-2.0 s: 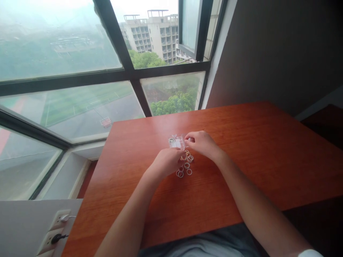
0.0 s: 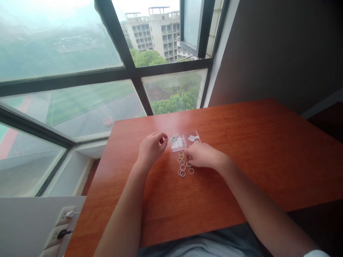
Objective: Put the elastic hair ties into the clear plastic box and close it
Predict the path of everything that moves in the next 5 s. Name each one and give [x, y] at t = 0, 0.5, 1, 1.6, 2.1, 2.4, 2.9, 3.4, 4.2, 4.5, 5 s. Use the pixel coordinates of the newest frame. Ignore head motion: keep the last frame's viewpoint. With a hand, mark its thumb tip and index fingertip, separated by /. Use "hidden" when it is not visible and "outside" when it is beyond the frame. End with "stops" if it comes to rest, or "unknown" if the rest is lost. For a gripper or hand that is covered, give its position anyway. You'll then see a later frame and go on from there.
left hand: [167, 140]/[167, 141] [169, 144]/[171, 145] [169, 146]/[171, 147] [169, 149]/[170, 151] [182, 171]/[185, 175] [187, 171]/[188, 176] [187, 171]/[187, 174] [175, 153]/[178, 155] [167, 140]/[168, 141] [172, 149]/[174, 150] [176, 157]/[179, 158]
right hand: [193, 163]/[190, 164] [189, 156]/[187, 158] [192, 159]/[191, 162] [192, 161]/[191, 163] [184, 140]/[183, 140] [179, 136]/[178, 137] [183, 136]/[182, 137] [191, 133]/[189, 133] [193, 144]/[191, 146] [195, 154]/[193, 155] [191, 153]/[188, 155]

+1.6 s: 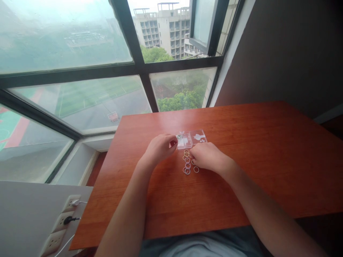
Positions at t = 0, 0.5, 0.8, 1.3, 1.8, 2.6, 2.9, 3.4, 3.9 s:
left hand: [174, 146]/[175, 148] [187, 168]/[190, 173] [192, 169]/[193, 174] [191, 169]/[191, 172] [181, 150]/[183, 152] [173, 137]/[174, 138] [178, 146]/[179, 148] [181, 155]/[184, 156] [181, 156]/[182, 159]
right hand: [197, 160]/[195, 161] [190, 138]/[189, 138] [185, 134]/[184, 135] [189, 134]/[187, 134] [197, 132]/[195, 132] [198, 143]/[197, 145] [200, 153]/[198, 153] [196, 152]/[193, 153] [195, 154]/[193, 155]

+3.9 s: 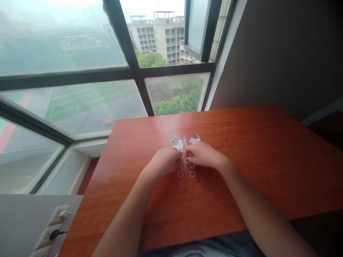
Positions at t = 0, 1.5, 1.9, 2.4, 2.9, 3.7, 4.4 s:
left hand: [177, 160]/[178, 164] [179, 140]/[180, 141] [176, 141]/[178, 141] [175, 159]/[178, 159] [175, 161]/[178, 163] [177, 161]/[176, 166] [172, 146]/[173, 147]
right hand: [191, 158]/[189, 160] [192, 148]/[191, 150] [192, 152]/[191, 153] [192, 154]/[191, 155] [191, 145]/[191, 146] [188, 138]/[187, 138] [184, 152]/[184, 152]

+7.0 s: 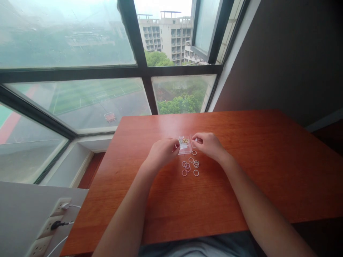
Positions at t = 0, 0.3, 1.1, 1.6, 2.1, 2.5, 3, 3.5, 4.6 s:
left hand: [178, 148]/[178, 150] [179, 156]/[180, 159] [185, 163]/[190, 164] [189, 163]/[187, 166] [176, 147]/[176, 150] [176, 149]/[176, 152] [171, 150]/[169, 154] [181, 158]/[181, 161] [195, 173]/[194, 176]
right hand: [194, 141]/[193, 142] [199, 149]/[198, 151] [198, 163]/[196, 164] [201, 157]/[200, 158] [201, 156]/[201, 157] [198, 152]/[199, 153] [185, 145]/[184, 146] [198, 150]/[196, 151] [199, 153]/[197, 155]

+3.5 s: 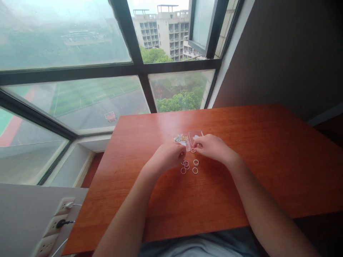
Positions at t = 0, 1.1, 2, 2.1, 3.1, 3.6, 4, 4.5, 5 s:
yellow elastic hair tie: [196, 162] [196, 162] [196, 162] [196, 162] [196, 162] [195, 161] [195, 161] [199, 152] [199, 152]
left hand: [179, 156]/[180, 159] [194, 170]/[193, 174] [192, 169]/[191, 173] [190, 169]/[189, 172] [174, 147]/[175, 150] [182, 150]/[182, 153] [185, 153]/[185, 156] [193, 164]/[193, 166] [194, 162]/[193, 166]
right hand: [197, 148]/[194, 149] [198, 151]/[196, 153] [199, 150]/[197, 152] [197, 147]/[196, 148] [197, 146]/[195, 148] [197, 162]/[197, 161] [197, 162]/[197, 162] [201, 151]/[201, 152] [201, 150]/[201, 151]

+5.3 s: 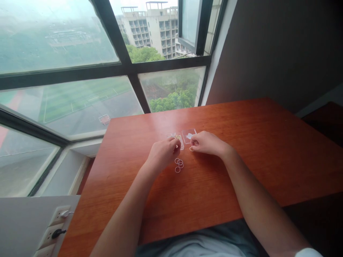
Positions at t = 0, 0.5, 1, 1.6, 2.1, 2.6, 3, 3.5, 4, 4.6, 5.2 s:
pink elastic hair tie: [180, 163] [180, 163] [180, 163] [180, 163] [180, 162] [182, 154] [179, 139] hidden hidden hidden hidden
yellow elastic hair tie: [192, 148] [185, 144] hidden hidden hidden hidden hidden hidden hidden hidden hidden
left hand: [176, 148]/[177, 149] [167, 144]/[168, 146] [160, 147]/[161, 150] [163, 154]/[164, 158] [169, 161]/[172, 164] [168, 159]/[173, 161] [168, 158]/[171, 160] [173, 162]/[174, 169] [174, 150]/[176, 151] [175, 146]/[174, 148] [171, 155]/[172, 157]
right hand: [193, 148]/[193, 148] [187, 143]/[188, 145] [176, 143]/[176, 144] [182, 150]/[181, 150] [181, 160]/[180, 161] [185, 152]/[184, 154] [183, 140]/[182, 140] [184, 139]/[182, 139] [185, 141]/[184, 143] [187, 155]/[184, 157] [183, 158]/[183, 159]

